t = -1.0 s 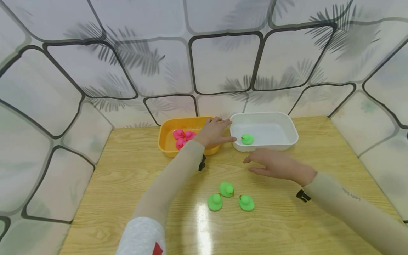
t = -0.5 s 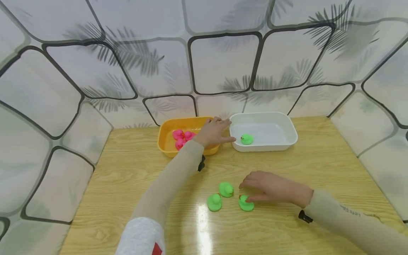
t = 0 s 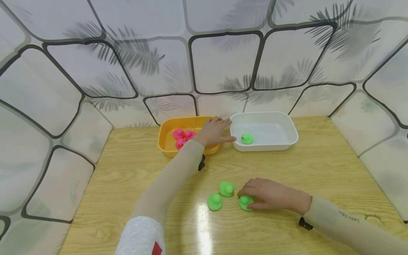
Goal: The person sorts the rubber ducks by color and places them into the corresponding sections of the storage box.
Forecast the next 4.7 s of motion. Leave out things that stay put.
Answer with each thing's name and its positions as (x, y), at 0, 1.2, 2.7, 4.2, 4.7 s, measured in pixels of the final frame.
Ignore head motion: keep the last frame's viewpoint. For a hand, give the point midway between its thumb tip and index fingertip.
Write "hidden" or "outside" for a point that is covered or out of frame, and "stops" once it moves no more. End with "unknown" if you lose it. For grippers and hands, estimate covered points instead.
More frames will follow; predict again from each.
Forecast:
green rubber duck: (245, 203) (256, 171) (252, 122) (236, 127) (236, 127)
right hand: (242, 202) (253, 170) (249, 122) (247, 146) (241, 166)

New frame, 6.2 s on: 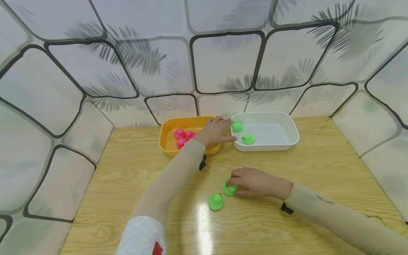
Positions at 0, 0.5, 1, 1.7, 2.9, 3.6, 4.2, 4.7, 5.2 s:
green rubber duck: (230, 188) (238, 182) (249, 169) (258, 144) (256, 122) (252, 131) stops
right hand: (230, 190) (239, 183) (250, 171) (259, 145) (256, 122) (255, 125) (252, 140) (244, 162) (226, 190)

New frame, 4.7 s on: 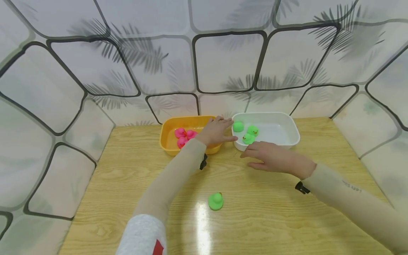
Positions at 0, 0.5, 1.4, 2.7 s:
green rubber duck: (216, 201) (216, 201) (218, 204) (263, 138)
right hand: (245, 162) (227, 190) (220, 203) (265, 139)

